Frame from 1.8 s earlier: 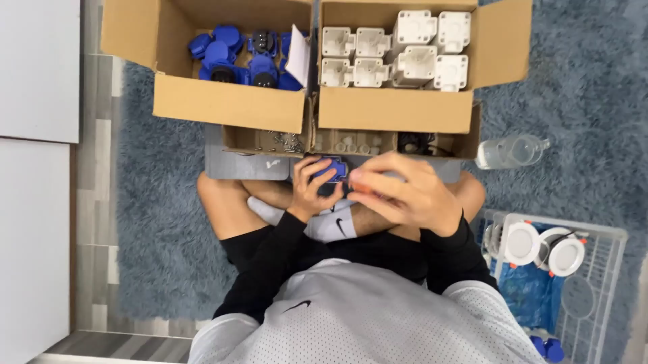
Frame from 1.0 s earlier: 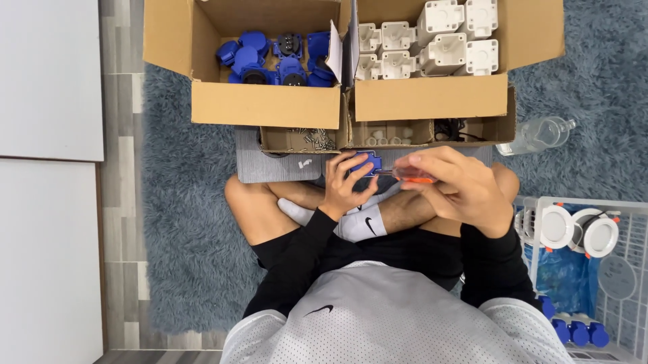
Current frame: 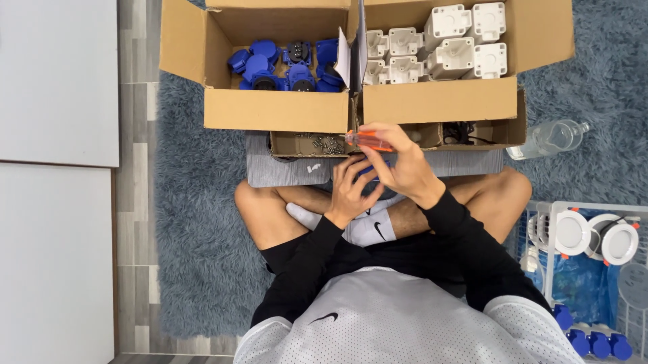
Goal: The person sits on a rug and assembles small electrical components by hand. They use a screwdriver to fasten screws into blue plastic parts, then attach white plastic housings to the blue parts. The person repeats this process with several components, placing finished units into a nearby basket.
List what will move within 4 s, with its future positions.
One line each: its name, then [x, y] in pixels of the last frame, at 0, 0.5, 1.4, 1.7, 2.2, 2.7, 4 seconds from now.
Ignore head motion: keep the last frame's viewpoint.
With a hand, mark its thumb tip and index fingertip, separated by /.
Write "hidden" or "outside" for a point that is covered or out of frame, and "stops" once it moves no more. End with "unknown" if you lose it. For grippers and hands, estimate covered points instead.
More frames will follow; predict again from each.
orange-handled screwdriver: [359, 140] [367, 140] [403, 139] [408, 139] [418, 152] [428, 157] [328, 165]
small metal screw: hidden hidden [315, 139] [315, 142] [319, 158] [338, 169] hidden
left hand: [384, 179]/[380, 169] [341, 171]/[334, 162] [312, 141]/[313, 136] [312, 143]/[311, 140] [320, 161]/[313, 161] [352, 175]/[342, 163] [334, 175]/[308, 153]
right hand: [359, 147]/[376, 132] [373, 145]/[391, 130] [431, 141]/[462, 126] [438, 140]/[470, 127] [454, 156]/[490, 145] [462, 161]/[505, 135] [373, 177]/[379, 161]

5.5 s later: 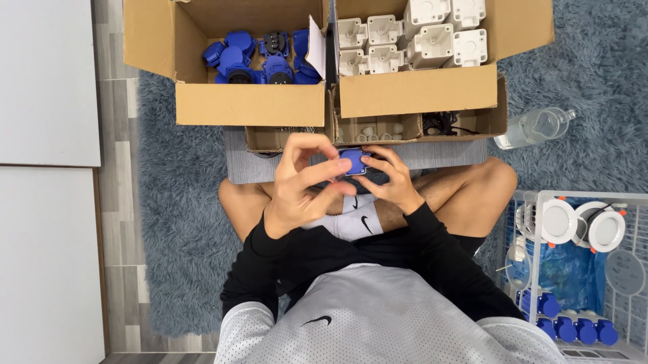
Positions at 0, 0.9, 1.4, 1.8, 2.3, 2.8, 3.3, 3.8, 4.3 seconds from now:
orange-handled screwdriver: [326, 168] hidden hidden hidden hidden hidden hidden hidden [342, 167]
left hand: [354, 185]/[352, 159] [346, 179]/[359, 163] [342, 176]/[364, 163] [348, 184]/[365, 158] [361, 182]/[361, 162] [349, 173]/[361, 158] [346, 174]/[363, 158] [356, 174]/[363, 154] [339, 170]/[357, 149]

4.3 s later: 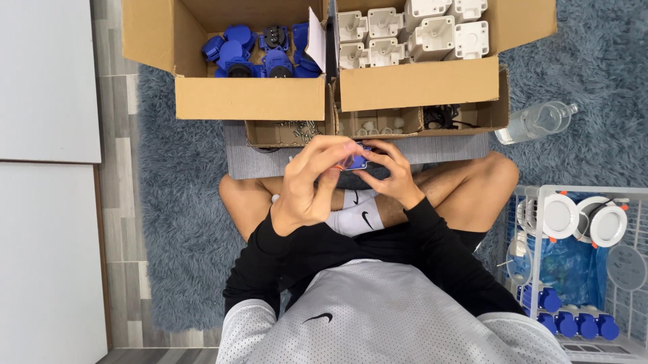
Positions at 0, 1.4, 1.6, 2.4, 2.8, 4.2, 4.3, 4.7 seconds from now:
orange-handled screwdriver: [342, 163] [349, 277] [354, 272] [350, 254] [261, 289] [262, 263] [262, 261] [239, 197]
blue socket with white housing: [356, 158] [347, 153] [347, 151] [333, 156] [334, 156] [339, 152] stops
left hand: [339, 165]/[357, 144] outside outside [319, 343]/[301, 331] [309, 308]/[299, 287] unknown

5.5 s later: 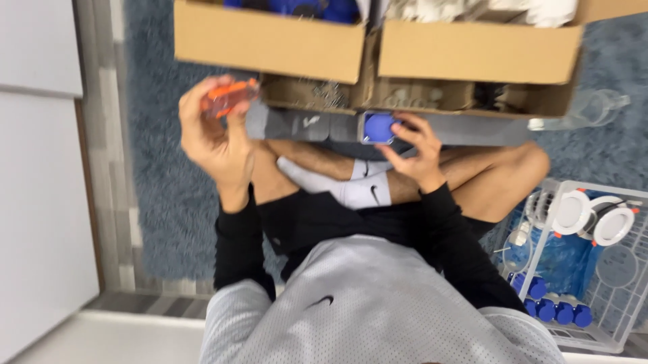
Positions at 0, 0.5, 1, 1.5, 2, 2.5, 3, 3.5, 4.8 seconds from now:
orange-handled screwdriver: [241, 93] [242, 104] [220, 149] [236, 144] [222, 148] [235, 143] [257, 143] [251, 143] [324, 125]
blue socket with white housing: [379, 127] [391, 131] [422, 152] [422, 152] [422, 152] [422, 152] [422, 152] [403, 139] [381, 136]
small metal screw: hidden hidden [321, 99] [324, 96] [329, 95] [355, 106] [369, 115] [357, 117] hidden
left hand: [247, 100]/[216, 81] [238, 119]/[202, 99] [183, 181]/[139, 155] [202, 181]/[159, 150] [172, 185]/[129, 157] [172, 175]/[137, 146] [197, 171]/[139, 147] [194, 172]/[130, 149] [333, 131]/[300, 100]
right hand: [378, 143]/[393, 126] [379, 142]/[392, 125] [378, 141]/[384, 125] [330, 99]/[320, 87] [337, 99]/[334, 88] [364, 107]/[364, 97] [375, 118]/[379, 107] [363, 145]/[366, 136] [365, 149]/[375, 157]

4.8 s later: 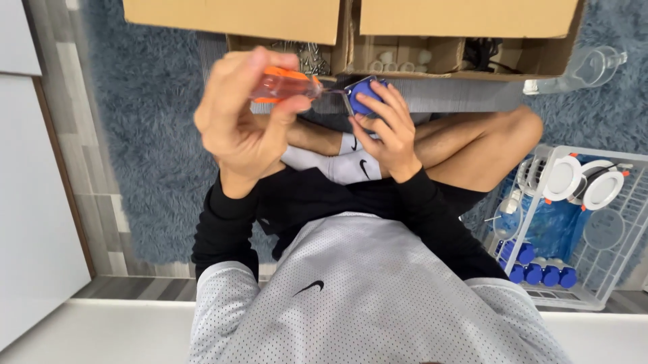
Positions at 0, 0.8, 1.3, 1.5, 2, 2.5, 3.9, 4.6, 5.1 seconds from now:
orange-handled screwdriver: [300, 87] [361, 71] [363, 70] [365, 76] [367, 68] [373, 71] [372, 65] [367, 62] [367, 67]
blue socket with white housing: [366, 97] [394, 105] [390, 107] [392, 107] [393, 108] [395, 110] [391, 113] stops
left hand: [312, 94]/[267, 54] [382, 92]/[388, 33] [367, 79]/[391, 37] [386, 100]/[393, 36] [376, 80]/[393, 30] [378, 77]/[409, 37] [381, 79]/[396, 26] [383, 77]/[394, 23] [363, 71]/[394, 18]

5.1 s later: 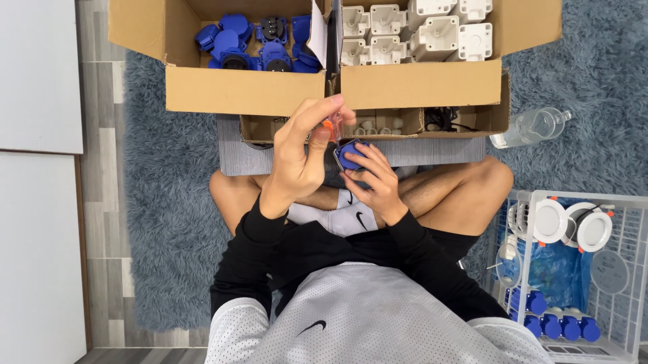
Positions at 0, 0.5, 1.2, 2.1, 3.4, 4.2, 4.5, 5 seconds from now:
orange-handled screwdriver: [333, 126] [337, 128] [332, 124] [333, 125] [319, 146] [351, 228] [349, 220] [351, 234]
blue socket with white housing: [352, 156] [353, 155] [352, 155] [352, 155] [353, 155] [351, 154] [359, 171] [369, 224]
left hand: [331, 130]/[346, 96] [347, 134]/[348, 100] [333, 134]/[341, 99] [339, 132]/[339, 97] [341, 154]/[316, 120] [349, 230]/[360, 224] [346, 225]/[359, 226] [339, 229]/[352, 212]
right hand: [342, 170]/[346, 173] [342, 169]/[346, 172] [342, 169]/[347, 172] [342, 170]/[347, 173] [342, 169]/[348, 171] [338, 158]/[339, 148] [348, 173]/[351, 164] [365, 232]/[376, 218]

